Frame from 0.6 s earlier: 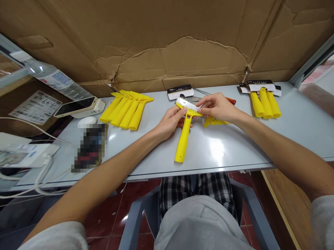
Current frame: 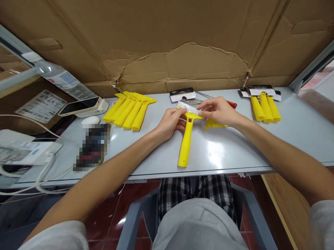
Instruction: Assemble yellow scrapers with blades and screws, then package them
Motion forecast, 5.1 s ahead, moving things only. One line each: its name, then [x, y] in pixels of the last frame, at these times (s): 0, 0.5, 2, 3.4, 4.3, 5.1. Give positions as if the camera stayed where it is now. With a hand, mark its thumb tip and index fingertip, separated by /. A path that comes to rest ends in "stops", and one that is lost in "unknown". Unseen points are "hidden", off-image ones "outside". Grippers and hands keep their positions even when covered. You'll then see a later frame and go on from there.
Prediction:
yellow scraper handle: [186, 139] [184, 139] [191, 137] [193, 136] [194, 137] [197, 137]
right hand: [197, 115]/[197, 111] [195, 111]/[195, 109] [200, 109]/[199, 105] stops

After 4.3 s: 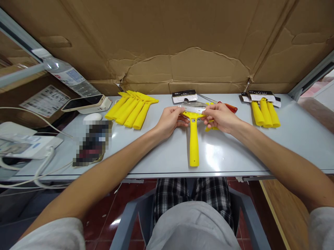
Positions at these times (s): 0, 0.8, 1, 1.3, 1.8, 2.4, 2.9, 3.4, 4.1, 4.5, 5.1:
yellow scraper handle: [194, 139] [197, 139] [197, 139] [199, 139] [199, 135] [201, 142] [201, 141] [200, 141] [197, 142] [200, 141] [201, 139]
left hand: [185, 109]/[186, 113] [186, 112]/[186, 114] [186, 112]/[186, 113] [186, 113]/[187, 108] [162, 94]/[157, 89] [189, 113]/[185, 107] [190, 114]/[186, 108] [192, 114]/[185, 107] [188, 114]/[184, 106] [188, 115]/[182, 105] [188, 113]/[181, 104]
right hand: [201, 114]/[204, 116] [202, 112]/[204, 112] [202, 112]/[202, 105] [204, 112]/[204, 103] [207, 109]/[207, 102] [201, 113]/[201, 108] [201, 114]/[200, 108] [201, 114]/[201, 110] [200, 114]/[202, 110] [201, 113]/[201, 109] [201, 113]/[202, 113]

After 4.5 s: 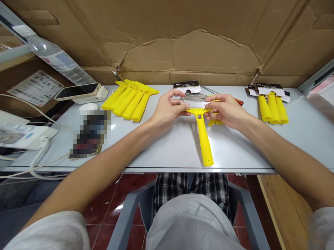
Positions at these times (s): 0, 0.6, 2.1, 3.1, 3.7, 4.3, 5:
yellow scraper handle: [203, 135] [203, 134] [214, 117] [210, 122] [210, 123] [208, 126] [205, 129]
metal scraper blade: [196, 105] [196, 103] [211, 84] [206, 91] [205, 92] [204, 95] [200, 97]
yellow clamp plate: hidden hidden hidden [191, 124] [182, 111] [193, 98] [198, 102]
left hand: [190, 107]/[185, 97] [190, 106]/[183, 95] [195, 117]/[196, 114] [194, 128]/[201, 120] [184, 115]/[191, 109] [185, 92]/[178, 91] [191, 103]/[186, 98]
right hand: [205, 106]/[205, 102] [205, 106]/[206, 106] [222, 89]/[226, 90] [216, 96]/[221, 96] [215, 96]/[218, 97] [212, 99]/[213, 100] [209, 101]/[207, 102]

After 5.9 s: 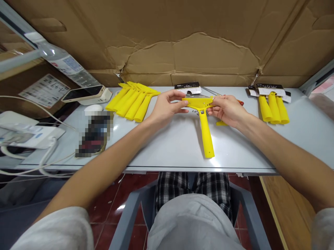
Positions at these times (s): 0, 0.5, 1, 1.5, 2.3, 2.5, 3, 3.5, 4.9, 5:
left hand: [192, 103]/[186, 98] [192, 101]/[188, 97] [192, 104]/[190, 101] [193, 104]/[191, 103] [191, 105]/[186, 97] [190, 105]/[188, 98] [191, 103]/[191, 99] [189, 104]/[189, 108] stops
right hand: [209, 103]/[206, 103] [209, 103]/[208, 102] [208, 103]/[207, 102] [208, 104]/[206, 104] [206, 96]/[207, 97] [207, 103]/[207, 96] [207, 103]/[206, 98] [208, 102]/[208, 96] [205, 103]/[205, 100] [205, 104]/[204, 100]

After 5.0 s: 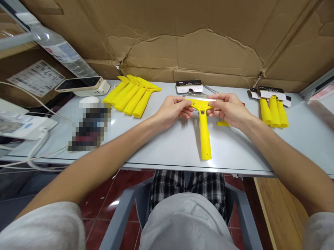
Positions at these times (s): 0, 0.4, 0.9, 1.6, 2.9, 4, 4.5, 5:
yellow scraper handle: [205, 131] [202, 133] [205, 130] [209, 125] [209, 129] [209, 134] stops
metal scraper blade: [201, 99] [200, 100] [203, 96] [207, 95] [204, 98] [202, 102] stops
yellow clamp plate: [201, 105] [200, 106] [202, 102] [207, 100] [204, 103] [202, 108] stops
small screw: hidden hidden hidden [193, 109] [186, 96] [195, 106] [194, 106] [194, 108]
left hand: [192, 103]/[193, 107] [192, 104]/[192, 108] [190, 96]/[190, 102] [190, 111]/[195, 110] [184, 98]/[185, 99] [194, 109]/[195, 109] [193, 108]/[194, 109] [192, 111]/[193, 112]
right hand: [207, 103]/[206, 100] [205, 105]/[206, 102] [209, 100]/[209, 98] [214, 98]/[214, 93] [210, 102]/[210, 95] [206, 106]/[207, 98] stops

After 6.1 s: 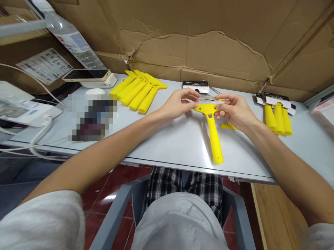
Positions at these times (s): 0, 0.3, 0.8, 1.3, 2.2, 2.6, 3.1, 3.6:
yellow scraper handle: [214, 135] [214, 135] [204, 128] [194, 117] [192, 115] [193, 115] [192, 116] [183, 116]
metal scraper blade: [208, 102] [208, 103] [208, 97] [213, 94] [212, 100] [211, 102] [209, 104] [206, 94]
yellow clamp plate: [208, 108] [208, 109] [207, 102] [210, 98] [208, 103] [207, 105] [205, 106] [202, 96]
left hand: [197, 107]/[199, 99] [200, 109]/[200, 101] [207, 108]/[205, 104] [204, 118]/[201, 91] [200, 116]/[205, 97] [198, 117]/[203, 101] [197, 118]/[202, 101] [198, 111]/[200, 109]
right hand: [213, 107]/[214, 99] [213, 107]/[214, 99] [215, 104]/[214, 96] [215, 105]/[213, 95] [211, 110]/[210, 98] [209, 113]/[206, 101] [207, 113]/[207, 101] [220, 94]/[214, 97]

